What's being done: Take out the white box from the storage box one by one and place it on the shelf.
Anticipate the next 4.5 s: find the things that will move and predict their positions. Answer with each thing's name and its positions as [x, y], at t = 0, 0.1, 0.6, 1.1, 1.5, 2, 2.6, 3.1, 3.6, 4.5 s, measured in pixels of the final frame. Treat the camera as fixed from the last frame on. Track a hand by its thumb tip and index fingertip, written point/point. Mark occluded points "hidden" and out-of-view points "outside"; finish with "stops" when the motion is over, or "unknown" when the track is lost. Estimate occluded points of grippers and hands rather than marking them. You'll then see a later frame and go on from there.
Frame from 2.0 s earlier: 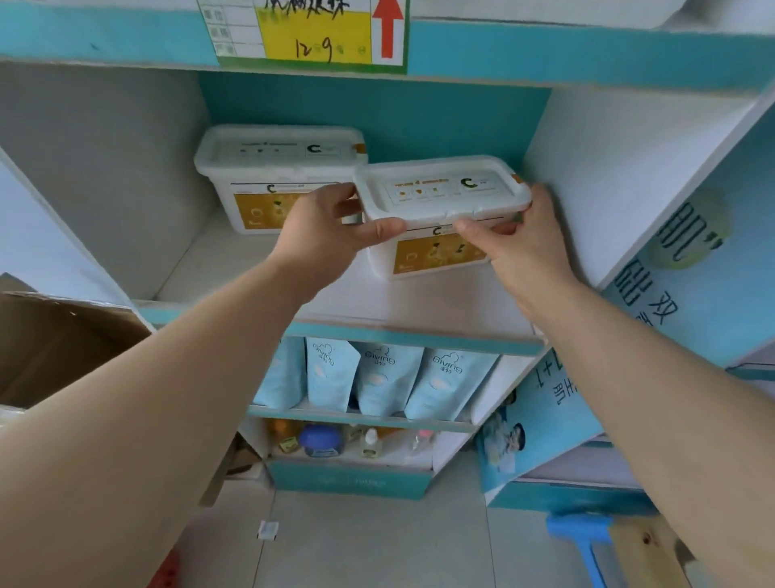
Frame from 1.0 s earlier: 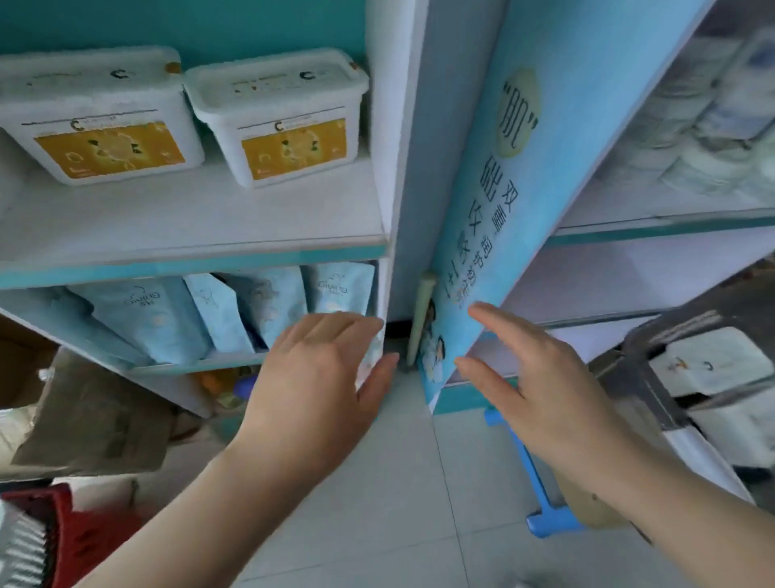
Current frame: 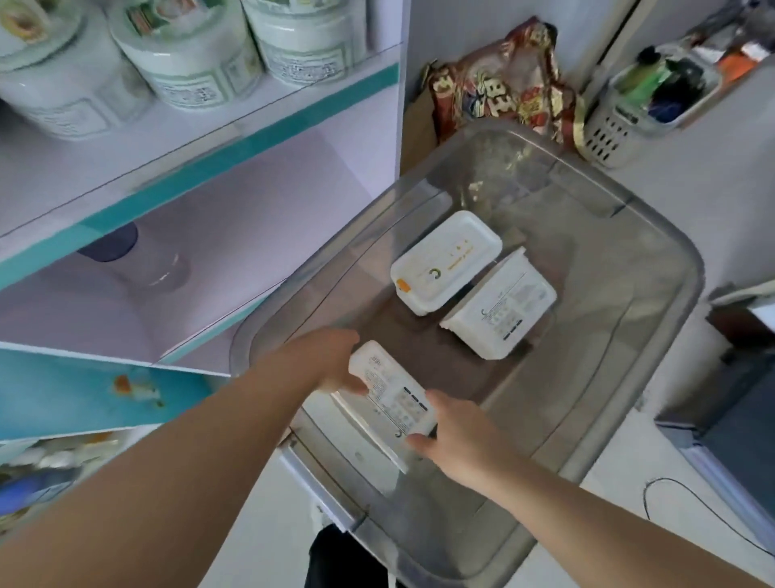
white lidded box with yellow label: [385, 398] [381, 400] [386, 398] [391, 395] [418, 365] [423, 350] [37, 431] outside outside outside
left hand: [368, 391]/[357, 343] [361, 402]/[354, 353] [337, 399]/[350, 368] [344, 396]/[349, 360] [388, 330]/[371, 332] [393, 377]/[402, 316] outside unknown
right hand: [404, 433]/[421, 405] [398, 434]/[418, 410] [387, 451]/[401, 449] [381, 450]/[408, 444] [440, 397]/[474, 355] [436, 406]/[451, 338] [149, 556]/[51, 399] unknown

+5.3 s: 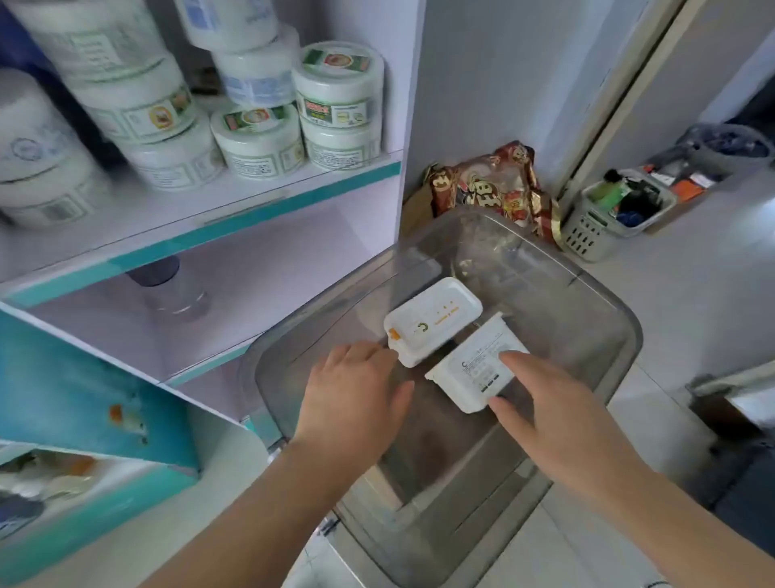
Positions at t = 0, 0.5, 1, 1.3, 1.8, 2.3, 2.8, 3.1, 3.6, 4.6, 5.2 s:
white lidded box with yellow label: [477, 364] [477, 369] [479, 380] [485, 403] [449, 390] [166, 389] outside outside outside outside outside
left hand: [412, 373]/[402, 350] [446, 369]/[439, 361] [458, 365]/[445, 359] [460, 374]/[447, 379] [430, 383]/[403, 384] [15, 522]/outside unknown
right hand: [492, 395]/[496, 359] [497, 331]/[505, 323] [481, 332]/[486, 311] [494, 358]/[503, 343] [482, 357]/[505, 332] [96, 444]/[149, 376] outside outside outside [148, 412]/[179, 357] [465, 309]/[466, 290]

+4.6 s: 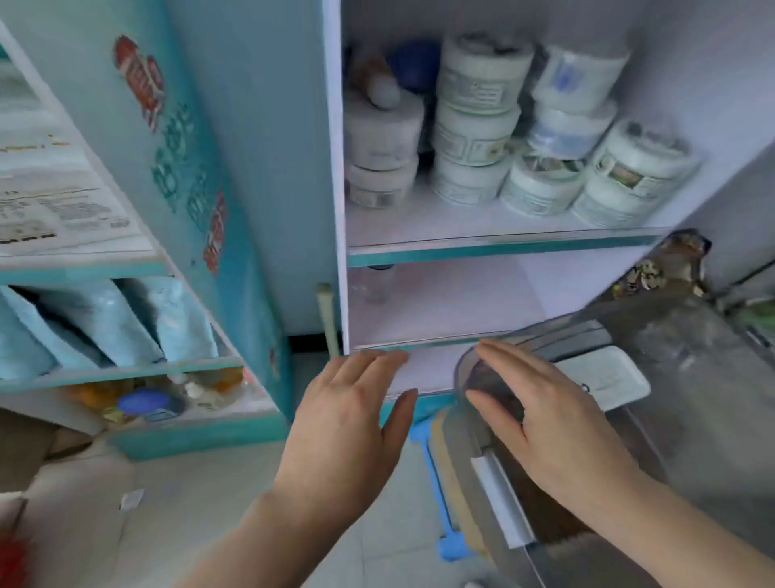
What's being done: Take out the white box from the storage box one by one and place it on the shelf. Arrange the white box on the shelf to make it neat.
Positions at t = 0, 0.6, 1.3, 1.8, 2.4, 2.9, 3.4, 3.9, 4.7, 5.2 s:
white lidded box with yellow label: [602, 378] [622, 373] [619, 393] [637, 368] hidden outside outside outside outside outside
left hand: [411, 391]/[405, 362] [592, 395]/[576, 371] [607, 420]/[575, 380] [607, 419]/[542, 341] outside outside outside outside outside unknown
right hand: [470, 391]/[473, 351] [648, 389]/[647, 370] [640, 385]/[634, 374] [677, 399]/[699, 357] outside outside outside outside outside unknown

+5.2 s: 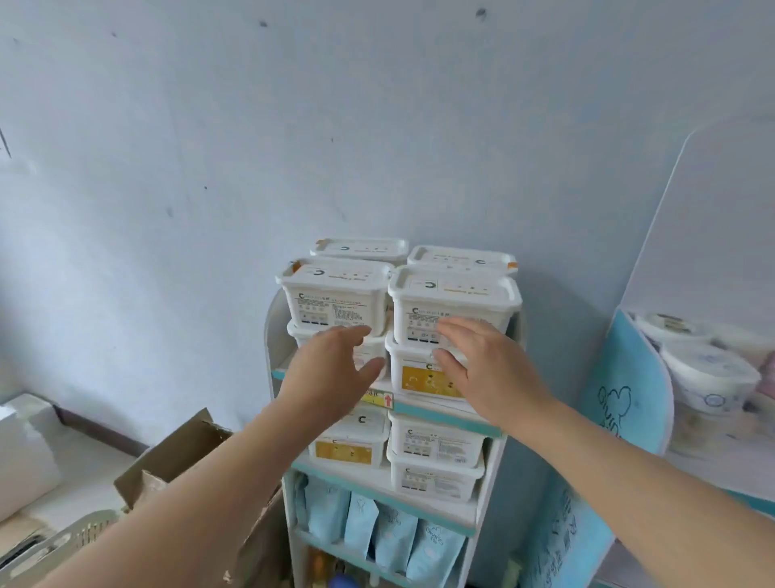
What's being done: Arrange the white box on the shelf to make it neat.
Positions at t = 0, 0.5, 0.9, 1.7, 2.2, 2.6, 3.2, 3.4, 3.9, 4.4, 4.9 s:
white lidded box with yellow label: [452, 306] [452, 306] [452, 306] [456, 314] [481, 334] [473, 333] [458, 331] [449, 328] [439, 318] [451, 314] [449, 311]
left hand: [383, 351]/[369, 313] [321, 297]/[298, 270] [316, 290]/[301, 266] [406, 293]/[392, 294] [411, 287]/[409, 287] [437, 302]/[427, 285] [447, 305]/[446, 313] [420, 313]/[436, 315] [406, 283]/[401, 288] [435, 301]/[409, 278] [409, 295]/[403, 285]
right hand: [435, 346]/[432, 320] [378, 276]/[386, 252] [352, 292]/[377, 264] [492, 289]/[495, 280] [540, 305]/[539, 307] [526, 314]/[533, 318] [487, 312]/[500, 318] [472, 305]/[477, 303] [470, 313]/[471, 293] [471, 315]/[497, 299] [481, 317]/[492, 302]

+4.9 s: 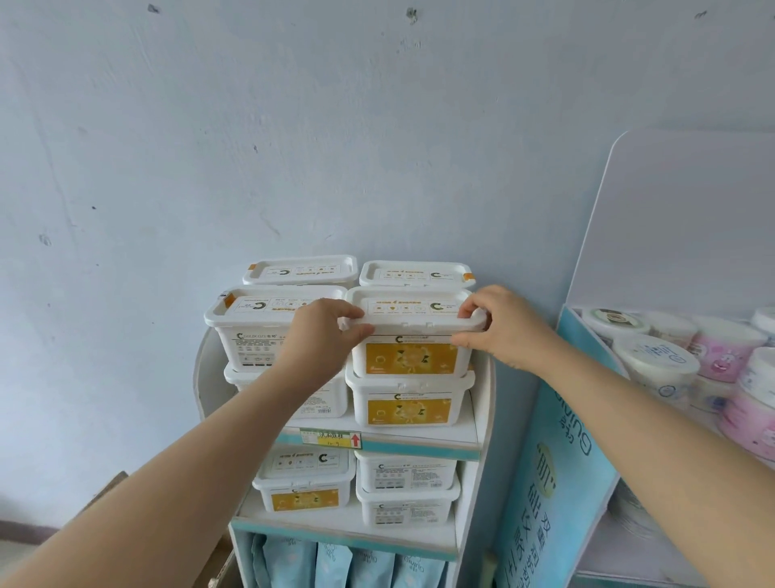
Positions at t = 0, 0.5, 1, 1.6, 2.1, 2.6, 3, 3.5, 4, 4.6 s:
stack of two white lidded boxes: [266, 354] [266, 354] [266, 354] [266, 354] [266, 354] [266, 354] [266, 354] [266, 354] [280, 356] [250, 350]
left hand: [370, 323]/[360, 310] [374, 397]/[348, 316] [371, 370]/[347, 298] [371, 384]/[349, 313] [370, 381]/[345, 310] [373, 386]/[347, 312] [335, 355]/[330, 328] [241, 391]/[231, 362] [240, 384]/[239, 366] [243, 365]/[226, 352]
right hand: [449, 337]/[459, 319] [446, 381]/[457, 313] [439, 374]/[460, 309] [446, 385]/[464, 309] [445, 391]/[463, 318] [449, 392]/[468, 317] [443, 339]/[455, 311] [327, 382]/[328, 367] [350, 405]/[340, 388] [296, 368]/[313, 379]

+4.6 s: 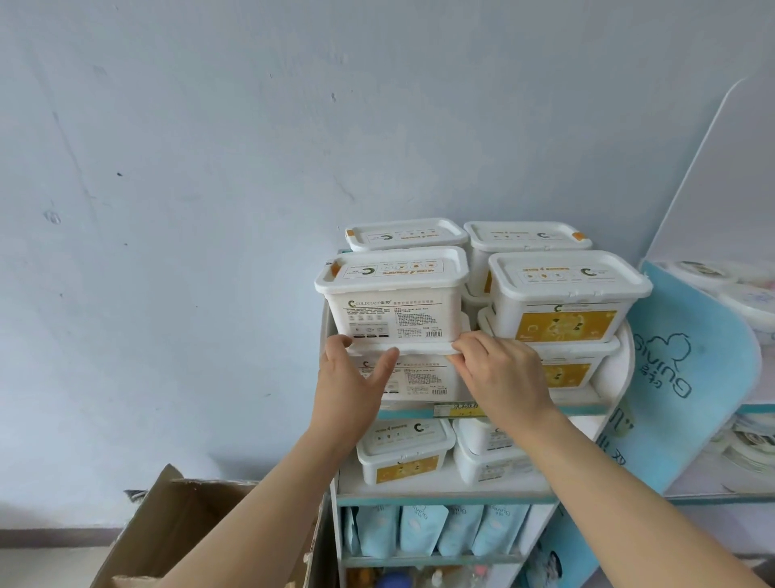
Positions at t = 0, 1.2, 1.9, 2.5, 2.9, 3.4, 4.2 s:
stack of two white lidded boxes: [397, 332] [410, 331] [405, 333] [406, 339] [401, 353] [409, 357] [367, 367]
left hand: [393, 349]/[352, 336] [404, 329]/[366, 329] [405, 337]/[365, 319] [415, 342]/[356, 322] [416, 347]/[347, 333] [386, 325]/[366, 302] [331, 331]/[359, 314]
right hand: [451, 347]/[465, 356] [443, 342]/[447, 328] [424, 349]/[440, 304] [439, 352]/[452, 303] [472, 324]/[465, 310] [466, 332]/[446, 354] [405, 359]/[412, 358]

